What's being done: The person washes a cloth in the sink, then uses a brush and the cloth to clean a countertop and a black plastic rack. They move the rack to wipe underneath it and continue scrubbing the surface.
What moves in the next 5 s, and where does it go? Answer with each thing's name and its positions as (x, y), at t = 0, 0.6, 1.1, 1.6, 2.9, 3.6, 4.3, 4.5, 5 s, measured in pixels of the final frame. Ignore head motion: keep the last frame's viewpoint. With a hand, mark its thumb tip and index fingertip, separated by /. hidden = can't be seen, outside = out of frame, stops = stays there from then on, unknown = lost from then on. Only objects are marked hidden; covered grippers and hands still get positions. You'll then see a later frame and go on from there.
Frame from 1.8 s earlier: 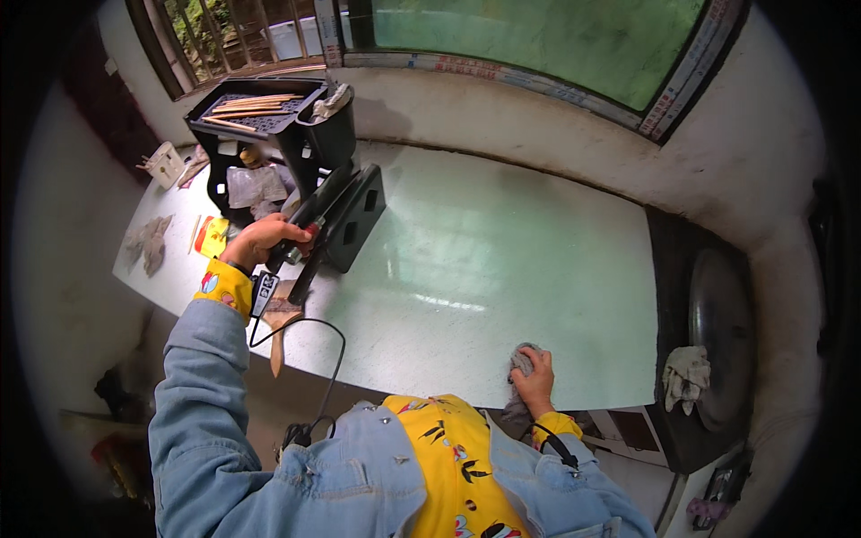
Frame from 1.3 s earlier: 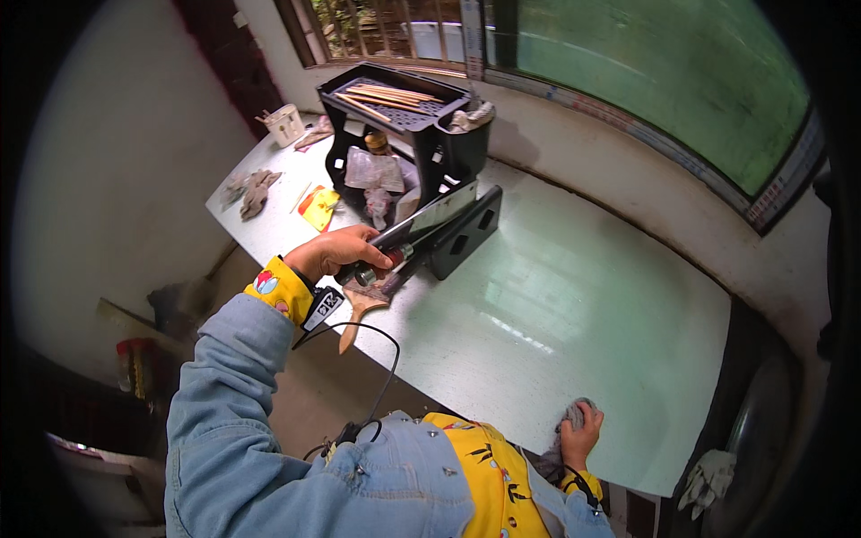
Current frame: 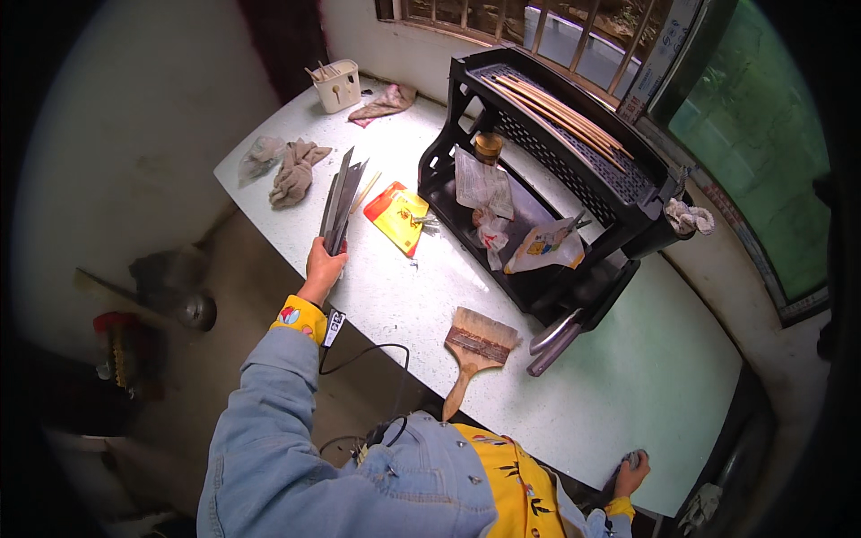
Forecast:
bunch of knives with red and dark handles: (338, 215) (350, 203) (357, 216) stops
pair of cleavers with steel and brown handles: (565, 331) (565, 331) (565, 331) (570, 323) (342, 265) (346, 181) (359, 183) (351, 191) (351, 191)
gray cleaning cloth: (628, 464) (627, 464) (626, 461) (626, 464) (629, 455) (631, 459) (629, 458) (629, 458) (640, 362)
left hand: (346, 254)/(332, 243) (363, 244)/(337, 226) (528, 312)/(513, 292) (557, 340)/(547, 318) (338, 311)/(331, 279) (329, 205)/(328, 205) (348, 208)/(340, 189) (442, 272)/(443, 255) (549, 303)/(544, 279)
right hand: (627, 463)/(640, 452) (624, 464)/(639, 454) (621, 462)/(637, 454) (617, 461)/(634, 454) (625, 457)/(639, 448) (625, 461)/(641, 452) (621, 460)/(637, 452) (622, 459)/(637, 451) (688, 348)/(680, 342)

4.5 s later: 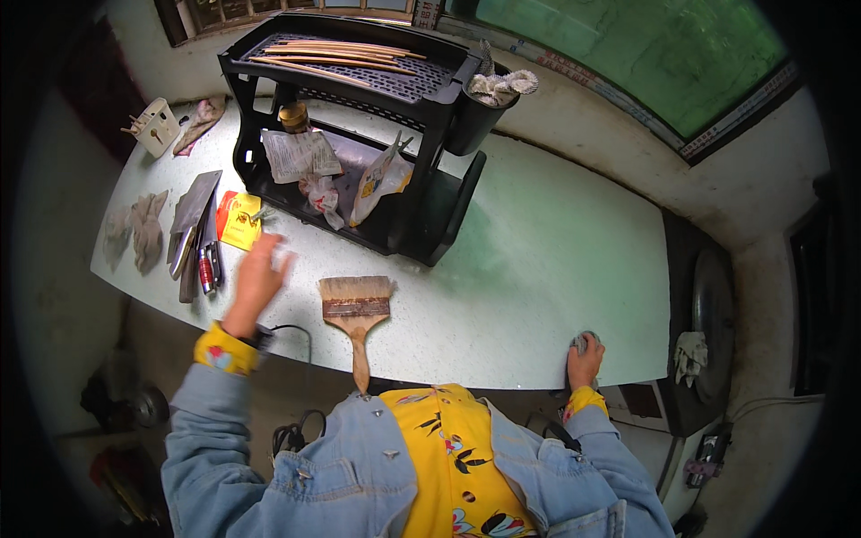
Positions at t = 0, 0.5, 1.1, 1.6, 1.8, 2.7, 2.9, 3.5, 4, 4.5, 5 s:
gray cleaning cloth: (581, 344) (528, 253) (470, 197) (481, 172) (462, 230) (454, 248) (451, 249) (473, 226) (460, 242) (465, 249) (450, 240)
left hand: (287, 256)/(281, 239) (405, 236)/(390, 215) (414, 227)/(400, 214) (403, 226)/(386, 210) (397, 226)/(381, 210) (390, 226)/(379, 213) (390, 226)/(379, 215) (387, 228)/(377, 216) (385, 228)/(380, 218) (390, 225)/(382, 216) (392, 226)/(381, 215)
right hand: (575, 349)/(587, 335) (574, 219)/(564, 215) (457, 221)/(461, 194) (470, 149)/(473, 137) (444, 239)/(454, 232) (452, 211)/(451, 203) (449, 206)/(442, 204) (468, 198)/(471, 197) (459, 198)/(441, 205) (465, 220)/(464, 217) (442, 216)/(438, 224)

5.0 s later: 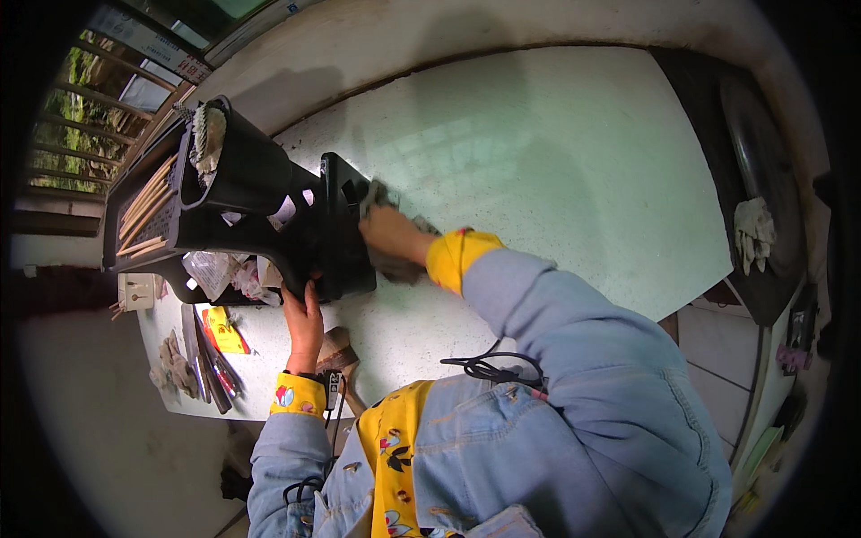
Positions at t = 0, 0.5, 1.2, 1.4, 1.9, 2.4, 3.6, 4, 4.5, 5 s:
gray cleaning cloth: (390, 242) (411, 299) (394, 284) (386, 291) (403, 289) (394, 285) (407, 338) (353, 235) (425, 153) (385, 286)
left hand: (310, 282)/(299, 274) (309, 281)/(299, 274) (309, 281)/(298, 273) (309, 280)/(299, 273) (309, 280)/(298, 272) (310, 280)/(297, 273) (312, 280)/(298, 275) (317, 278)/(302, 273) (343, 257)/(319, 250) (359, 235)/(333, 222)
right hand: (365, 226)/(370, 232) (371, 268)/(350, 254) (375, 239)/(365, 261) (357, 254)/(349, 271) (377, 263)/(347, 244) (378, 240)/(367, 255) (377, 331)/(381, 318) (353, 286)/(325, 265) (431, 107)/(439, 117) (397, 290)/(390, 243)

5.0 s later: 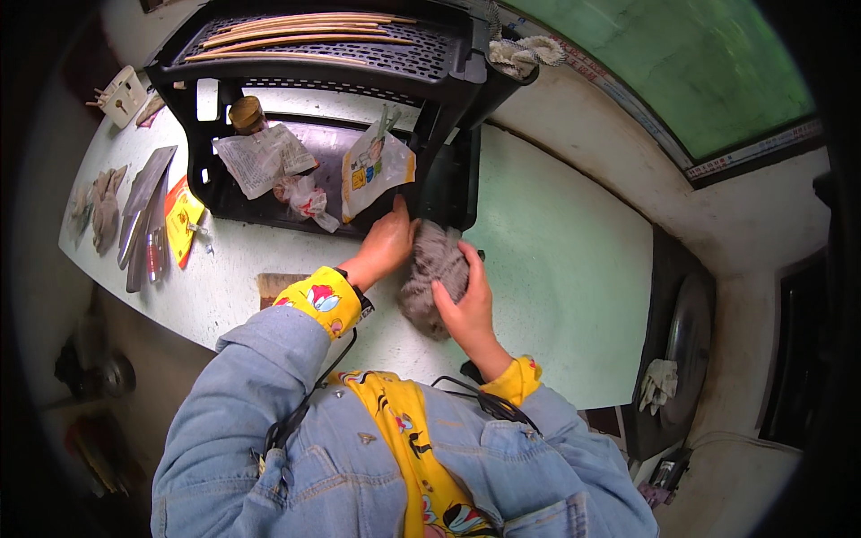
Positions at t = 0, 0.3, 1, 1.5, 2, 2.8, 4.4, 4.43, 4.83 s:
gray cleaning cloth: (432, 276) (414, 273) (434, 238) (442, 169) (441, 162) (427, 175) (442, 154) (441, 160) (446, 146)
left hand: (415, 223)/(396, 197) (414, 225)/(394, 196) (412, 224)/(395, 197) (409, 227)/(396, 198) (408, 228)/(393, 200) (398, 227)/(383, 196) (405, 231)/(395, 203) stops
right hand: (440, 284)/(464, 246) (418, 235)/(435, 202) (409, 242)/(417, 216) (429, 163)/(418, 166) (433, 154)/(423, 154) (431, 178)/(414, 173) (425, 163)/(430, 156) (425, 170)/(430, 164) (425, 157)/(434, 143)

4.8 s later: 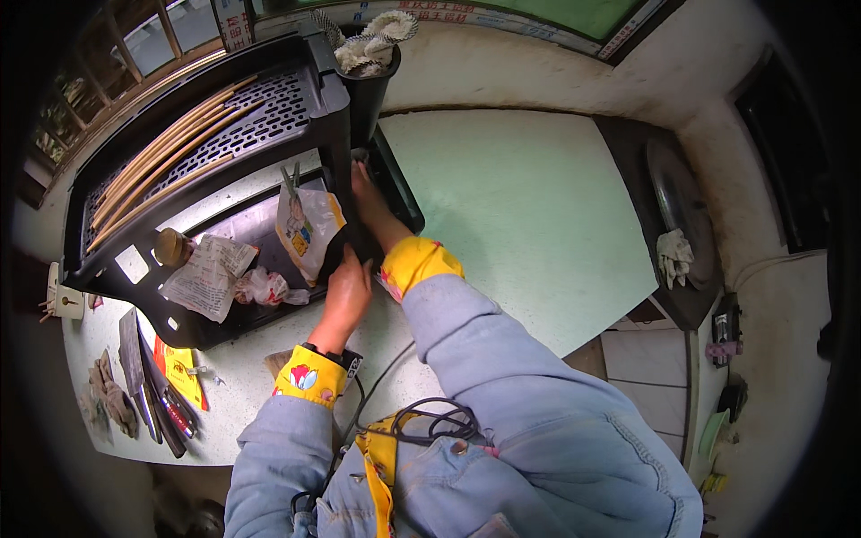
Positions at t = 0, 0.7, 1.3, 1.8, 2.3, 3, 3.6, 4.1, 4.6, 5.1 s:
gray cleaning cloth: (361, 159) (381, 226) (370, 211) (375, 205) (376, 218) (386, 299) (375, 295) (374, 300) (389, 224) (383, 231)
left hand: (369, 263)/(347, 242) (367, 267)/(343, 242) (368, 186)/(365, 189) (388, 196)/(382, 199) (386, 188)/(381, 188) (414, 290)/(404, 268) (411, 254)/(389, 226) (404, 269)/(384, 249) (384, 192)/(358, 183) (370, 164)/(371, 156)
right hand: (348, 181)/(349, 161) (381, 279)/(380, 254) (399, 126)/(385, 119) (359, 130)/(353, 127) (365, 130)/(357, 133) (364, 131)/(355, 131) (361, 129)/(353, 126) (365, 132)/(357, 126) (370, 132)/(359, 134) (369, 136)/(364, 136)

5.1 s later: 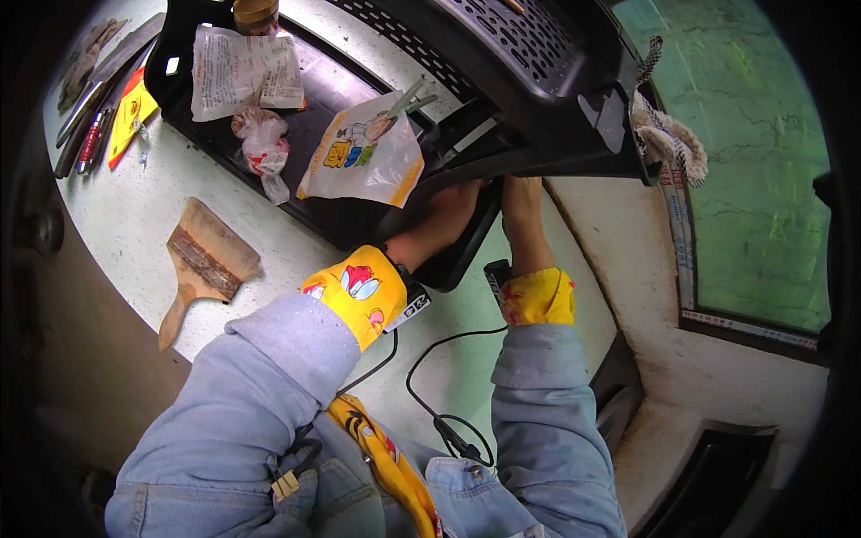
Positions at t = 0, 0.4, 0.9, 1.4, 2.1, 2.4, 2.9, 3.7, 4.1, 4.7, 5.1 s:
gray cleaning cloth: (411, 231) (402, 229) (460, 194) (451, 199) (437, 206) (472, 187) (418, 218) (435, 178) (441, 163) stops
left hand: (477, 174)/(483, 167) (443, 225)/(440, 206) (468, 201)/(467, 188) (464, 188)/(468, 179) (493, 195)/(483, 184) (485, 197)/(484, 180) (441, 240)/(437, 227) (486, 162)/(485, 154) (474, 167)/(474, 162) (478, 171)/(474, 168) (475, 163)/(480, 166)

